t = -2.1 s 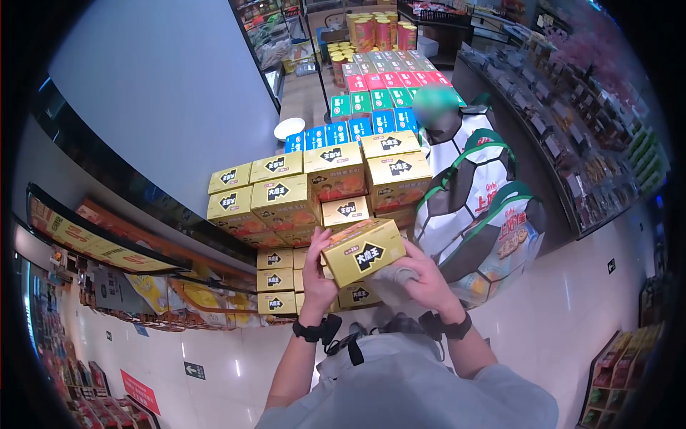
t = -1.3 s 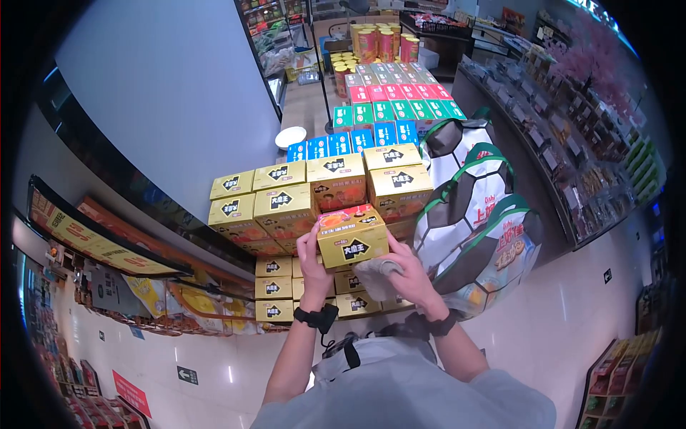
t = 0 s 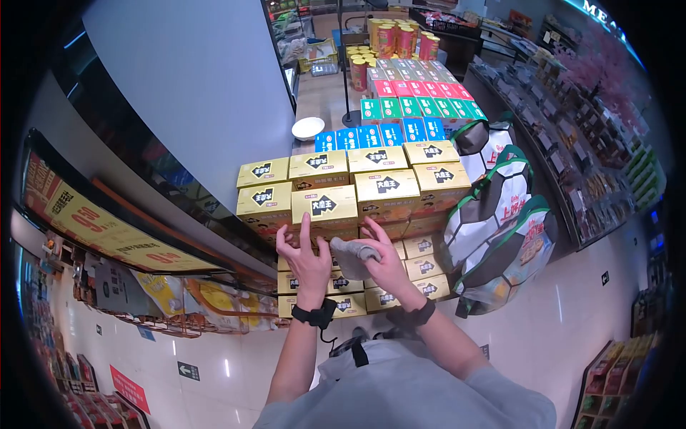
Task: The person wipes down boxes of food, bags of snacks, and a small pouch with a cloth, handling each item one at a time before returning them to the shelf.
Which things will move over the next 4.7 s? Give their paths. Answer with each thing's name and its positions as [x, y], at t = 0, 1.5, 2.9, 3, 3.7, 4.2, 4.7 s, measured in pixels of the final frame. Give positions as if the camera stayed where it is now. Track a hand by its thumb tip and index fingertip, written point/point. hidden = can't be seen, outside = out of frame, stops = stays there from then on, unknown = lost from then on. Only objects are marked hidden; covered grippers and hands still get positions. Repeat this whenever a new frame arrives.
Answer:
gold snack box: [325, 211] [408, 288] [321, 292] [330, 291] [343, 288] [350, 289] [332, 289]
gray cloth: [353, 256] [435, 278] [354, 281] [371, 274] [329, 295] [397, 271] [338, 323]
left hand: [317, 240]/[306, 215] [408, 307]/[368, 271] [329, 313]/[293, 266] [331, 314]/[296, 266] [328, 301]/[298, 274] [297, 299]/[308, 275] [284, 291]/[315, 274]
right hand: [362, 256]/[351, 242] [447, 299]/[431, 274] [364, 306]/[342, 284] [383, 288]/[370, 263] [350, 318]/[321, 298] [390, 282]/[386, 259] [360, 339]/[327, 330]

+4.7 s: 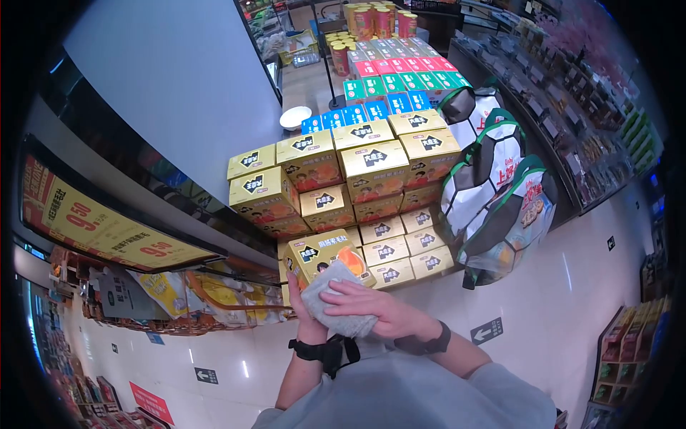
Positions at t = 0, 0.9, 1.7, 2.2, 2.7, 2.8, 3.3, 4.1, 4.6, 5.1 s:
gold snack box: [330, 268] [334, 264] [316, 260] [313, 261] [323, 272] [321, 270] [317, 271] [329, 272] [337, 270] [350, 272]
gray cloth: [338, 300] [371, 257] [349, 293] [362, 291] [378, 266] [373, 265] [345, 292] [340, 291] [366, 275] [383, 253]
left hand: [283, 275]/[313, 256] [309, 270]/[339, 258] [292, 267]/[306, 255] [290, 267]/[287, 252] [262, 296]/[301, 268] [259, 291]/[311, 253] [270, 277]/[304, 254] [287, 276]/[321, 255] [300, 271]/[316, 252] [316, 274]/[335, 260]
right hand: [362, 315]/[327, 308] [377, 267]/[370, 242] [382, 307]/[341, 297] [375, 310]/[347, 299] [382, 281]/[373, 254] [380, 283]/[369, 254] [364, 312]/[331, 290] [351, 313]/[325, 296] [371, 293]/[356, 262] [388, 273]/[382, 237]

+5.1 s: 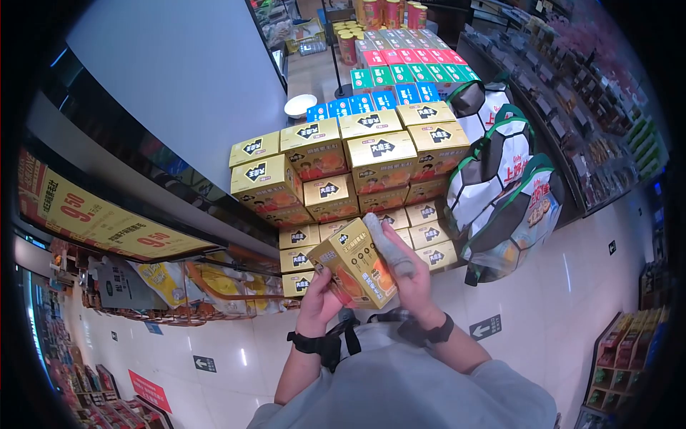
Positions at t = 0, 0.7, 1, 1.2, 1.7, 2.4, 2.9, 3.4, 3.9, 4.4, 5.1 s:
gold snack box: [354, 265] [340, 270] [331, 259] [337, 252] [341, 245] [318, 237] [336, 218] [326, 217] [330, 214] [318, 191] [319, 171]
gray cloth: [388, 247] [369, 265] [373, 277] [368, 269] [339, 290] [378, 266] [367, 257] [357, 256] [358, 252] [338, 236] [329, 228]
left hand: [318, 266]/[338, 252] [315, 266]/[329, 255] [307, 258]/[332, 249] [310, 252]/[343, 246] [311, 258]/[340, 252] [316, 255]/[297, 238] [323, 236]/[300, 208] [314, 232]/[288, 205] [320, 230]/[292, 202] [305, 209]/[282, 206] [292, 213]/[277, 198]
right hand: [393, 267]/[387, 230] [381, 283]/[356, 261] [395, 287]/[365, 266] [382, 286]/[362, 260] [358, 311]/[331, 294] [393, 271]/[374, 260] [377, 257]/[357, 239] [366, 258]/[348, 243] [368, 254]/[349, 237] [349, 235]/[336, 222] [337, 228]/[329, 216]

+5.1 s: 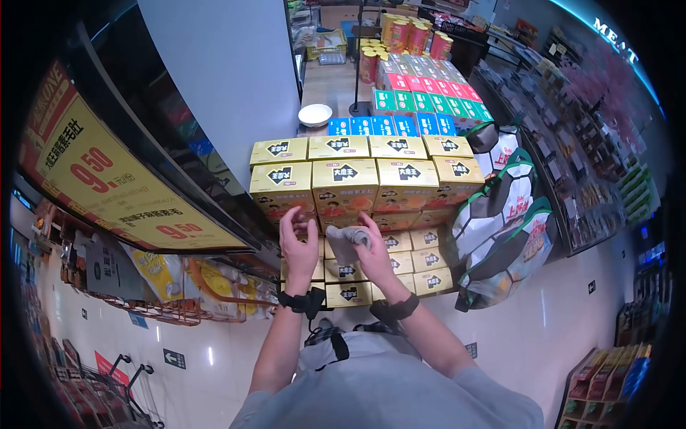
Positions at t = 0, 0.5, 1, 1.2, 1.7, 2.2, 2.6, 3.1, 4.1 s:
gold snack box: [283, 188] [283, 191] [283, 210] [284, 214] [295, 231] [332, 254] [346, 268] [357, 276] [352, 278]
gray cloth: [346, 242] [319, 240] [312, 247] [311, 247] [319, 276] [371, 277] [405, 258] [375, 283] [376, 273]
left hand: [312, 222]/[299, 206] [288, 226]/[268, 193] [287, 240]/[252, 223] [284, 237]/[259, 227] [288, 265]/[255, 249] [325, 291]/[278, 259] [345, 307]/[296, 265] [354, 312]/[309, 268] [357, 312]/[311, 269]
right hand: [354, 244]/[347, 231] [323, 244]/[314, 230] [317, 247]/[306, 235] [317, 250]/[306, 238] [328, 272]/[316, 265] [386, 269]/[370, 242] [410, 275]/[406, 249] [392, 295]/[381, 274] [396, 300]/[369, 276]

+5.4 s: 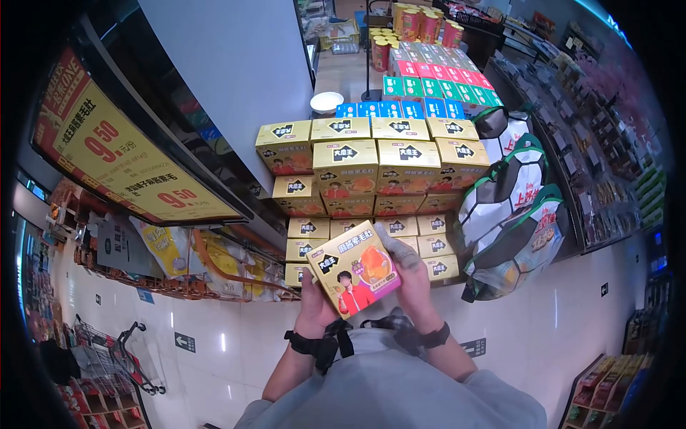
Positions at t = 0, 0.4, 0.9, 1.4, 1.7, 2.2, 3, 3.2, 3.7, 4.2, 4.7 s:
gold snack box: [354, 268] [350, 273] [346, 268] [336, 265] [338, 263] [337, 260] [348, 280] [333, 266] [342, 282] [352, 267] [344, 259]
gray cloth: [398, 250] [360, 269] [332, 301] [362, 274] [342, 303] [386, 260] [376, 259] [354, 296] [366, 271] [399, 253] [377, 261]
left hand: [308, 267]/[339, 253] [299, 261]/[342, 248] [287, 259]/[334, 247] [280, 256]/[327, 242] [277, 257]/[325, 241] [287, 270]/[325, 241] [310, 255]/[342, 252] [300, 252]/[336, 247] [315, 252]/[345, 254] [308, 251]/[335, 246] [312, 265]/[343, 253]
right hand: [393, 259]/[390, 240] [376, 291]/[352, 262] [360, 321]/[320, 315] [383, 296]/[351, 276] [369, 326]/[332, 322] [400, 276]/[378, 253] [388, 285]/[361, 261] [387, 320]/[343, 319] [385, 300]/[354, 281] [400, 256]/[388, 234] [383, 286]/[366, 255]

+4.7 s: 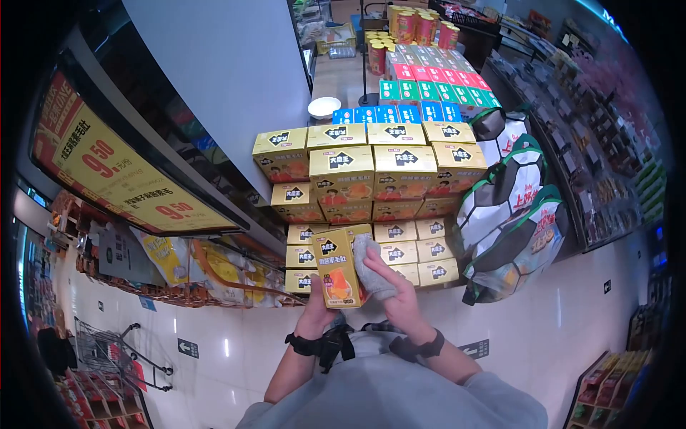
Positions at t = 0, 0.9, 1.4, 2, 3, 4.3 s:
gold snack box: [342, 266] [341, 268] [326, 267] [355, 269] [340, 265] [344, 249]
gray cloth: [374, 268] [354, 292] [369, 274] [410, 267] [351, 289] [335, 308]
left hand: [310, 273]/[341, 259] [318, 283]/[337, 271] [289, 281]/[322, 258] [311, 279]/[325, 259] [311, 265]/[340, 263] [312, 258]/[350, 255]
right hand: [380, 292]/[363, 262] [363, 317]/[343, 301] [371, 297]/[356, 277] [397, 273]/[391, 245] [386, 317]/[345, 306] [351, 338]/[326, 332]

